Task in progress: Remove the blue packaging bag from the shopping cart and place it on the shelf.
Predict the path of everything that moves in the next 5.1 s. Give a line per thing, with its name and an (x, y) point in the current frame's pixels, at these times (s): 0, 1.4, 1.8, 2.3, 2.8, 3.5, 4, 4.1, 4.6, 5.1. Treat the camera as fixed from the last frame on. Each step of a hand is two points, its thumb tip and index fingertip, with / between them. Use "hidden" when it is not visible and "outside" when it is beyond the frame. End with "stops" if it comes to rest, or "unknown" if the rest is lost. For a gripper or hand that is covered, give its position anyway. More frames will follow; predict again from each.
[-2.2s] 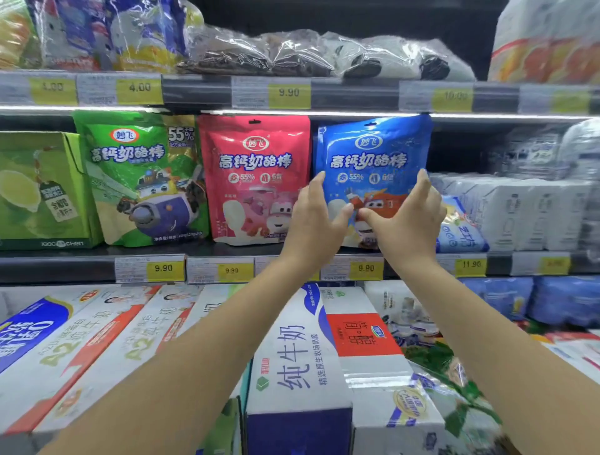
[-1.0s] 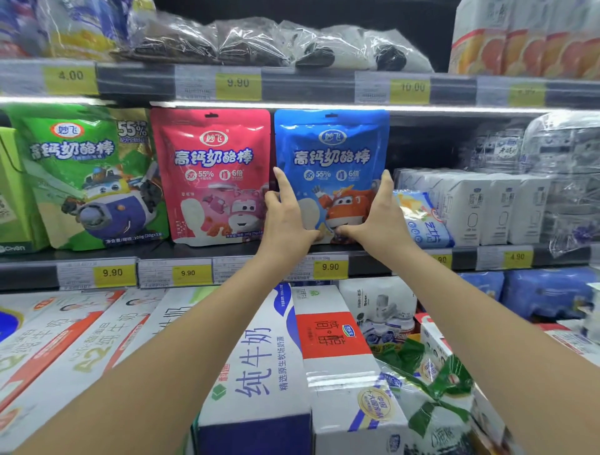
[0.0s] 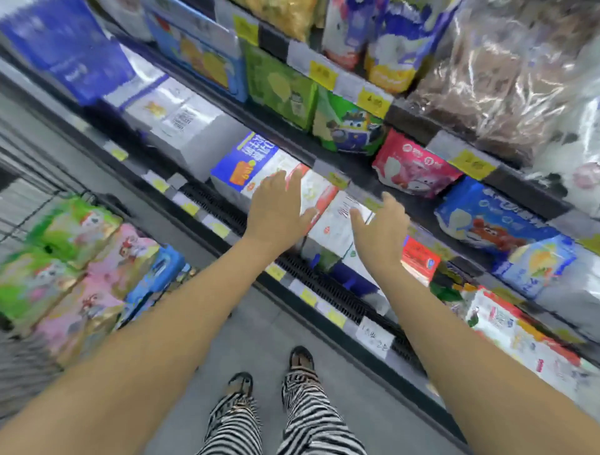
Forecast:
black wire shopping cart: (56, 281) outside outside outside outside outside outside outside outside outside
blue koala snack bag: (139, 300) (53, 385) outside outside outside outside outside outside outside outside
blue koala snack bag: (164, 267) (104, 321) (147, 386) outside outside outside outside outside outside outside
pink cartoon snack bag: (80, 317) (9, 364) (54, 437) outside outside outside outside outside outside outside
pink cartoon snack bag: (124, 258) (71, 294) (111, 351) (199, 436) outside outside outside outside outside outside
green koala snack bag: (30, 284) outside outside outside outside outside outside outside outside outside
green koala snack bag: (77, 230) (1, 275) (43, 336) (136, 429) outside outside outside outside outside outside
left hand: (313, 203)/(294, 168) (81, 400)/outside outside outside outside outside outside outside outside outside
right hand: (356, 205)/(386, 192) (164, 298)/(144, 230) (199, 359)/(177, 284) (286, 443)/(266, 357) outside/(376, 424) outside outside outside outside outside

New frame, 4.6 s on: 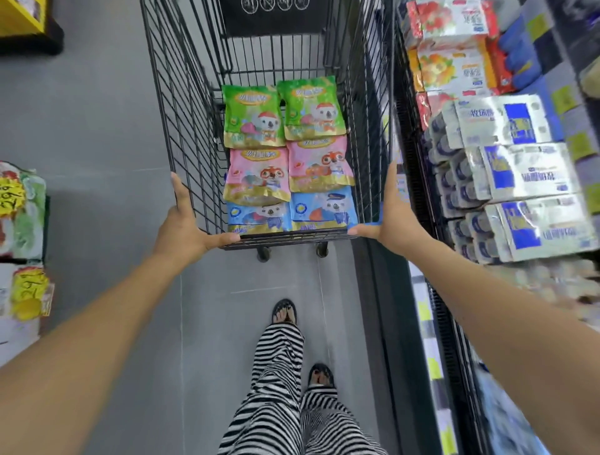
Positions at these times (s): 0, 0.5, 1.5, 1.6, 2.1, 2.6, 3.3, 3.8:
black wire shopping cart: (281, 113) (280, 223) outside outside outside outside outside outside
blue koala snack bag: (259, 216) (260, 339) outside outside outside outside outside outside
blue koala snack bag: (322, 208) (330, 323) outside outside outside outside outside outside
pink cartoon snack bag: (257, 175) (255, 253) (258, 433) (259, 453) outside outside outside outside
pink cartoon snack bag: (320, 163) (321, 238) (331, 412) (333, 430) outside outside outside outside
green koala snack bag: (253, 116) (248, 178) (245, 314) (245, 328) (245, 402) outside outside outside
green koala snack bag: (311, 108) (309, 173) (314, 316) (315, 331) (318, 413) outside outside outside
left hand: (241, 236)/(172, 172) (236, 356)/(159, 295) outside outside outside outside outside outside
right hand: (349, 230)/(395, 163) (355, 348)/(403, 274) outside outside outside outside outside outside

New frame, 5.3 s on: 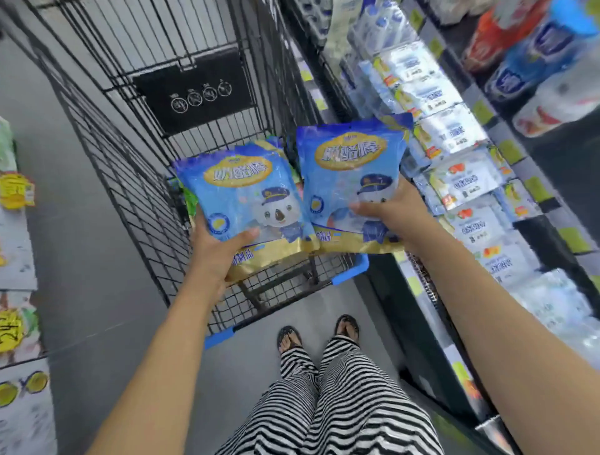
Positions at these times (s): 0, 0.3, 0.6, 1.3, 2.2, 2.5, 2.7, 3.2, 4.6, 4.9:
blue koala snack bag: (246, 208) (366, 167) (486, 178) outside outside outside outside outside outside outside
blue koala snack bag: (354, 186) (497, 194) outside outside outside outside outside hidden hidden hidden
left hand: (260, 234)/(231, 206) (356, 199)/(341, 162) (473, 203)/(465, 168) outside outside outside outside outside outside (585, 192)/(567, 151)
right hand: (352, 206)/(357, 184) (475, 216)/(483, 202) (580, 244)/(571, 243) outside outside outside outside outside outside outside

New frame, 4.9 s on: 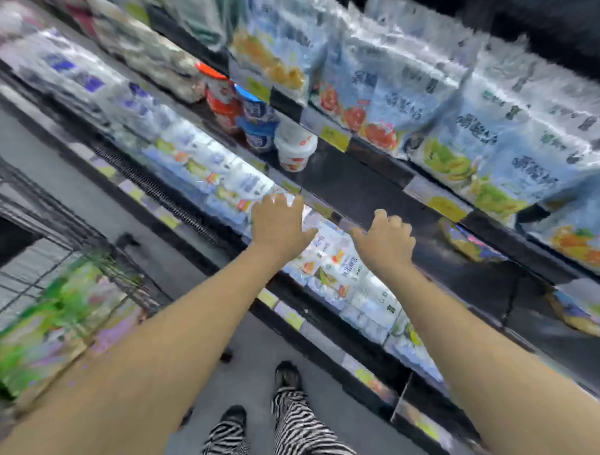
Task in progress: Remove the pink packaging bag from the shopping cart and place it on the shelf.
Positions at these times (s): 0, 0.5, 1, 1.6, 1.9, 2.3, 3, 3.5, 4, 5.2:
pink cartoon snack bag: hidden (85, 396) (85, 396) (85, 396) (86, 395) (87, 402) outside (187, 245) (316, 213) (337, 190)
pink cartoon snack bag: (112, 333) (112, 333) (112, 333) (112, 333) (119, 334) (98, 348) (40, 310) (299, 229) (404, 231) (423, 169)
left hand: (318, 225)/(296, 194) (129, 301)/(87, 288) (74, 397)/(33, 397) (93, 392)/(45, 401) (99, 388)/(40, 406) (84, 390)/(60, 410) (6, 385)/outside (200, 252)/(127, 212) (325, 221)/(282, 176) (335, 194)/(307, 144)
right hand: (355, 226)/(379, 216) (189, 268)/(198, 232) (112, 330)/(118, 294) (122, 337)/(135, 294) (127, 338)/(150, 296) (111, 343)/(123, 338) (67, 312)/(87, 257) (308, 236)/(326, 209) (408, 229)/(424, 213) (412, 180)/(434, 163)

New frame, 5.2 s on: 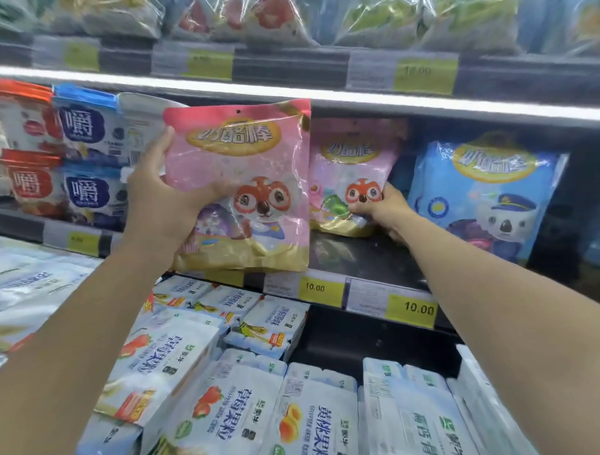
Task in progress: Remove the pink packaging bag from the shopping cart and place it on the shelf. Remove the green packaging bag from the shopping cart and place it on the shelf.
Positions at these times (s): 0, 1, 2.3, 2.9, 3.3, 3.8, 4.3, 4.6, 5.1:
pink cartoon snack bag: (242, 188) (274, 187) (368, 184) (369, 181) (372, 174) stops
pink cartoon snack bag: (352, 178) (375, 180) hidden hidden hidden hidden hidden hidden hidden
left hand: (238, 179)/(173, 123) (278, 184)/(213, 126) (358, 209)/(340, 195) (373, 202)/(332, 192) (350, 188)/(289, 186) outside unknown
right hand: (347, 211)/(360, 190) (365, 217)/(377, 214) (372, 222)/(408, 196) (361, 222)/(406, 202) (371, 209)/(417, 218) (34, 140)/(119, 181) unknown

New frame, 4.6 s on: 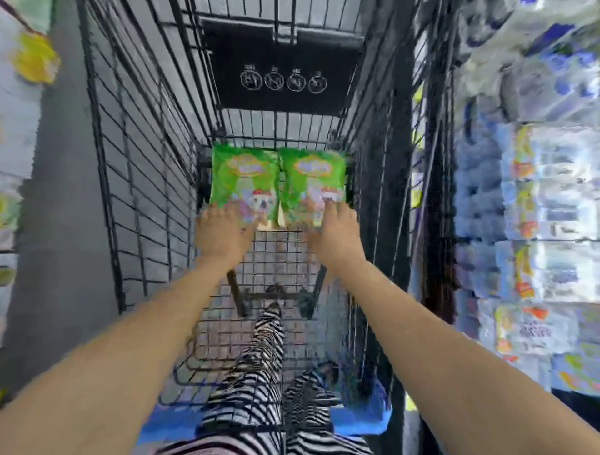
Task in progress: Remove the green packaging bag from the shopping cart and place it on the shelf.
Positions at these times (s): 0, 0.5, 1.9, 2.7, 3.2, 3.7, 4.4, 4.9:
green koala snack bag: (245, 186) (244, 185) (238, 207) outside outside outside outside outside
green koala snack bag: (313, 186) (311, 186) (353, 220) outside outside outside outside outside
left hand: (255, 220)/(229, 207) (250, 195)/(214, 173) (256, 227)/(216, 188) outside outside outside outside outside
right hand: (306, 224)/(326, 199) (308, 190)/(343, 177) (346, 235)/(368, 214) outside outside outside outside outside

